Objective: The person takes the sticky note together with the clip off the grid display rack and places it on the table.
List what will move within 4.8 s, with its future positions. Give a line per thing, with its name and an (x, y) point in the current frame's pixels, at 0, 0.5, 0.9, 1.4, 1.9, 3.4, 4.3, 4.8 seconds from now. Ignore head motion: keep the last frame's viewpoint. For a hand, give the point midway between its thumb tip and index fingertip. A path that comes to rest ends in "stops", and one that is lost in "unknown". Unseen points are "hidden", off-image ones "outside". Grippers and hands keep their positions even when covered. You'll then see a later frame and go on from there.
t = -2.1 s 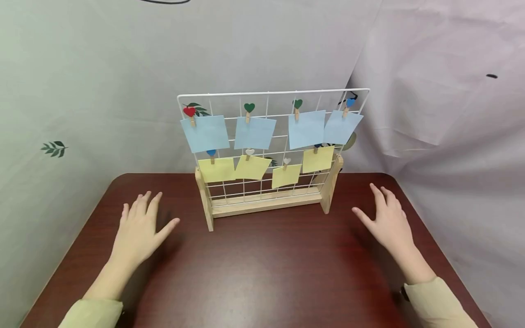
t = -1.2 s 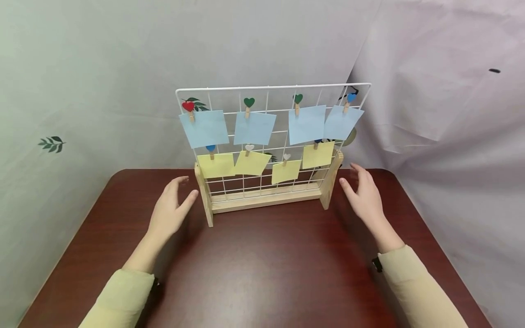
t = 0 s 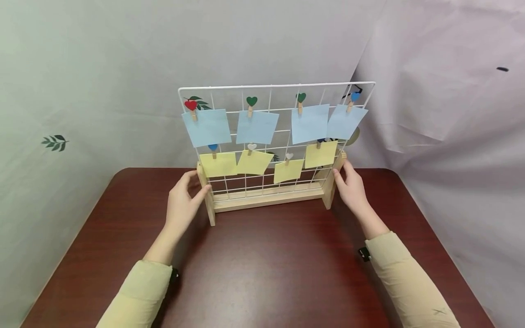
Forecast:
left hand: (199, 179) (200, 179) (200, 178) (200, 178) (199, 177) (198, 183) (194, 192) (196, 181)
right hand: (334, 164) (335, 164) (334, 166) (334, 166) (333, 166) (335, 168) (346, 169) (348, 161)

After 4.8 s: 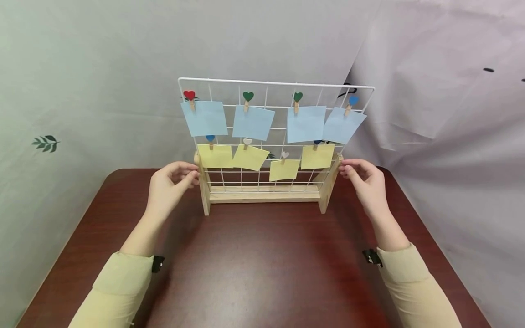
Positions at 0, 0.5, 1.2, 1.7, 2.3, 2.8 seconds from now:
left hand: (192, 171) (194, 162) (191, 146) (181, 130) (177, 121) (182, 123)
right hand: (343, 164) (319, 160) (291, 142) (266, 116) (217, 99) (200, 94)

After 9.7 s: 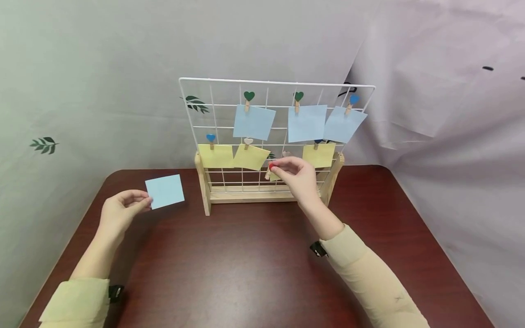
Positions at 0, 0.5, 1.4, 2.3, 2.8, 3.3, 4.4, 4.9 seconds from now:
light blue sticky note: (165, 191) (167, 201) (170, 214) (167, 220) (164, 218) (149, 218) hidden (133, 215)
wooden clip with red heart: (271, 169) (291, 184) (317, 202) (335, 209) (338, 207) (341, 205) (346, 205) (346, 206)
left hand: (143, 199) (145, 209) (148, 221) (144, 225) (140, 224) (124, 225) unknown
right hand: (267, 165) (288, 181) (316, 200) (334, 207) (338, 206) (341, 206) (346, 203) (347, 202)

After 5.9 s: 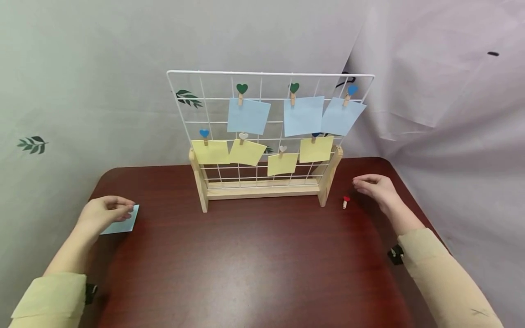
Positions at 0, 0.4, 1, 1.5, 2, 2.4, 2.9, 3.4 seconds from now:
left hand: (124, 208) (141, 202) (165, 199) (182, 194) (199, 181) (209, 168) (211, 145) (214, 120)
right hand: (355, 181) (354, 178) (355, 173) (334, 173) (317, 164) (302, 157) (280, 145) (261, 124)

